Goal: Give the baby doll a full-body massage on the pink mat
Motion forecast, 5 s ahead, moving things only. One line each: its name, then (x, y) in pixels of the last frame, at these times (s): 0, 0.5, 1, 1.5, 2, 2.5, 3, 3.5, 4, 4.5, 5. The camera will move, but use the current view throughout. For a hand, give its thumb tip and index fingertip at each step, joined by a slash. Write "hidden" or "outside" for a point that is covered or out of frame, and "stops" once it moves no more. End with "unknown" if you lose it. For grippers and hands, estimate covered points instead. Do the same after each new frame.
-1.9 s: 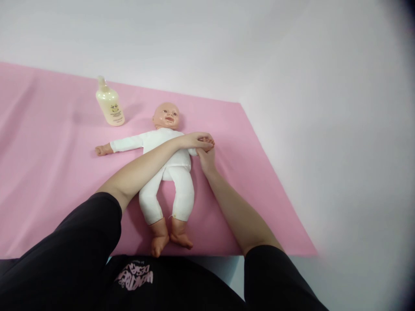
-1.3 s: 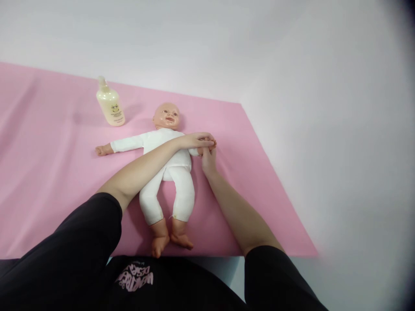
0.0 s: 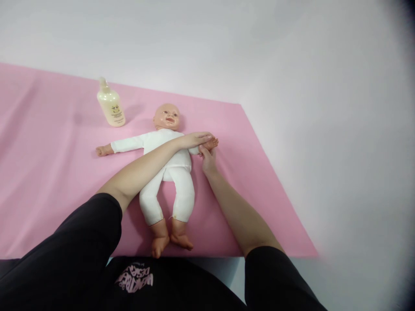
left hand: (217, 139)/(214, 144) (217, 136)/(216, 144) (216, 139)/(215, 144) (216, 135)/(214, 145) (216, 134)/(215, 145) (216, 135)/(213, 145) (213, 153)/(214, 146) (218, 138)/(212, 146) (217, 137)/(211, 146) (218, 138)/(216, 147) (217, 143)/(213, 149)
right hand: (200, 144)/(199, 140) (214, 139)/(201, 139) (203, 143)/(201, 138) (206, 141)/(202, 140) (209, 141)/(202, 139) (200, 141)/(200, 141) (216, 140)/(201, 137) (200, 142)/(202, 140) (198, 142)/(198, 141) (217, 139)/(204, 140) (219, 138)/(206, 142)

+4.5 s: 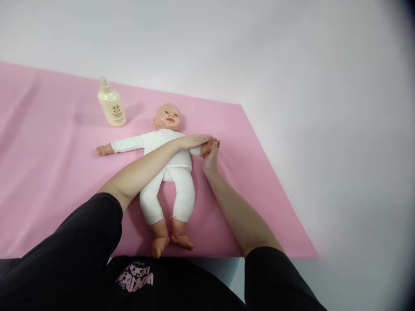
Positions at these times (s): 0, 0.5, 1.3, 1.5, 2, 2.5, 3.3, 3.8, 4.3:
left hand: (219, 138)/(216, 147) (218, 143)/(213, 150) (217, 140)/(212, 149) (217, 141)/(213, 149) (216, 144)/(215, 147) (216, 134)/(212, 149) (215, 139)/(214, 147) (217, 138)/(215, 147) (208, 159)/(215, 149)
right hand: (218, 139)/(204, 140) (220, 139)/(206, 142) (207, 141)/(204, 143) (210, 140)/(204, 144) (211, 140)/(201, 141) (209, 140)/(201, 140) (204, 141)/(201, 144) (216, 139)/(202, 140) (207, 139)/(201, 141)

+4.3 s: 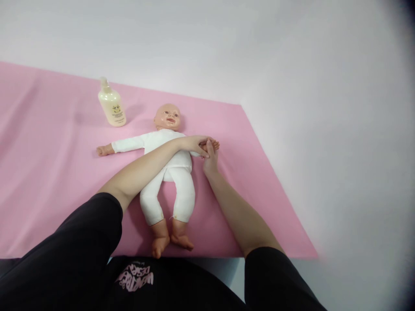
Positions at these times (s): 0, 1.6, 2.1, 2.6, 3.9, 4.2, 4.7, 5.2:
left hand: (208, 159)/(216, 149) (208, 156)/(213, 149) (209, 155)/(212, 149) (218, 141)/(211, 148) (218, 140)/(211, 145) (215, 140)/(212, 139) (215, 138)/(219, 139) (213, 142)/(221, 135)

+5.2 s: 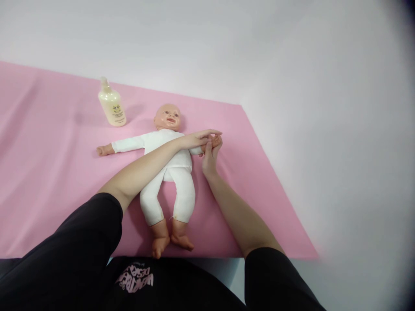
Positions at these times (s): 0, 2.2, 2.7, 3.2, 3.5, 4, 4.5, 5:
left hand: (213, 142)/(221, 135) (129, 121)/(129, 124) (156, 141)/(153, 138) (157, 142)/(155, 142) (155, 145)/(155, 141) (158, 143)/(154, 144) (157, 143)/(156, 140) (155, 140)/(151, 140)

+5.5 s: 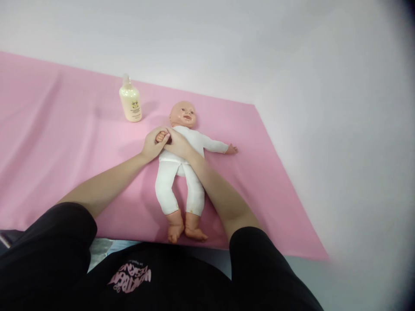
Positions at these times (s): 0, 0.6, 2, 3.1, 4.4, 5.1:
left hand: (170, 135)/(168, 136) (165, 134)/(169, 141) (167, 135)/(168, 140) (163, 128)/(167, 139) (169, 138)/(163, 136) (140, 113)/(144, 124)

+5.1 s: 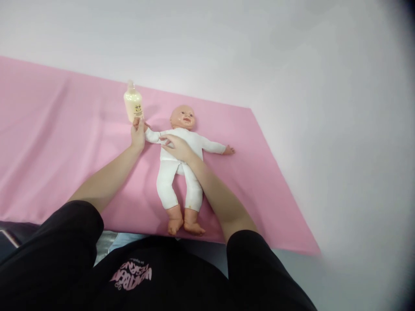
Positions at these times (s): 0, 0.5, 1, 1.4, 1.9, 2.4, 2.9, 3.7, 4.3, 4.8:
left hand: (143, 116)/(146, 126) (123, 124)/(124, 120) (141, 142)/(142, 138) (168, 165)/(178, 175) (172, 195)/(184, 191) (175, 197)/(186, 197) (175, 193)/(185, 203) (174, 206)/(183, 200) (169, 200)/(182, 193) (167, 200)/(179, 196)
right hand: (163, 146)/(158, 139) (174, 164)/(167, 157) (180, 175)/(174, 163) (182, 168)/(177, 160) (171, 240)/(167, 219) (173, 246)/(167, 226) (172, 250)/(169, 233) (171, 251)/(169, 234) (171, 231)/(175, 214) (176, 219)/(181, 222)

